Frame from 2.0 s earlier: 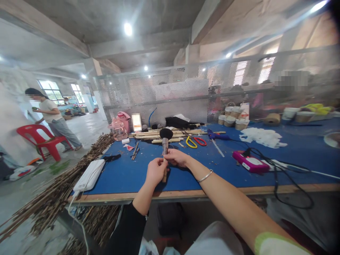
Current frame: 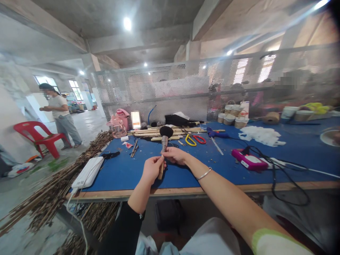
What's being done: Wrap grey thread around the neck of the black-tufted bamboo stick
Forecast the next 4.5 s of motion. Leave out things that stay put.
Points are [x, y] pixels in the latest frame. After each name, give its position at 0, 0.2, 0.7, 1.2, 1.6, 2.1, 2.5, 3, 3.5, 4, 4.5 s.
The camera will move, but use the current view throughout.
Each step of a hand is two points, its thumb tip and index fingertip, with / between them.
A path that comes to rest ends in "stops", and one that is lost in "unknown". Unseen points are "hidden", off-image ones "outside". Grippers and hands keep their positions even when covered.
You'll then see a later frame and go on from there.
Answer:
black-tufted bamboo stick: [164, 148] [164, 148] [164, 149] [164, 150] [163, 148] [164, 148] [164, 149] [165, 148] [165, 148] [164, 149] [144, 144]
left hand: [165, 156]/[166, 161] [166, 158]/[164, 160] [166, 157]/[164, 158] [167, 157]/[168, 162] [167, 157]/[167, 161] [168, 157]/[167, 160] [169, 161]/[164, 160] [166, 157]/[167, 160] [167, 157]/[169, 162] [167, 157]/[167, 162] [150, 151]/[150, 150]
right hand: [161, 154]/[164, 154] [161, 155]/[164, 155] [161, 154]/[164, 155] [161, 154]/[165, 154] [162, 153]/[163, 154] [162, 154]/[164, 154] [162, 154]/[165, 155] [162, 154]/[165, 154] [162, 153]/[165, 154] [162, 155]/[165, 156] [170, 143]/[172, 144]

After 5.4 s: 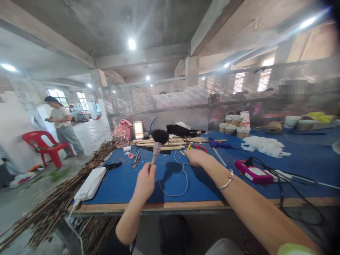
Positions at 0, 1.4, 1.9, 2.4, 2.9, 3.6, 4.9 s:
left hand: [155, 163]/[155, 166] [159, 161]/[157, 161] [160, 159]/[157, 157] [155, 160]/[157, 158] [154, 156]/[155, 162] [160, 158]/[158, 160] [164, 166]/[164, 167]

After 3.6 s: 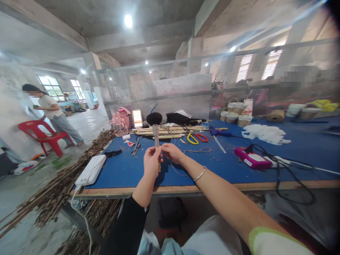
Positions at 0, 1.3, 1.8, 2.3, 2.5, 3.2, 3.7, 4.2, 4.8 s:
black-tufted bamboo stick: [157, 142] [160, 148] [161, 146] [164, 146] stops
grey thread: [180, 174] [183, 174] [183, 174] [183, 174] [183, 173] [184, 173] [183, 170] [183, 168] [183, 167]
left hand: [161, 147]/[158, 148] [165, 154]/[165, 155] [166, 155]/[163, 158] [167, 156]/[167, 160] [170, 158]/[165, 158] [167, 158]/[158, 152] stops
right hand: [158, 147]/[164, 151] [161, 153]/[161, 154] stops

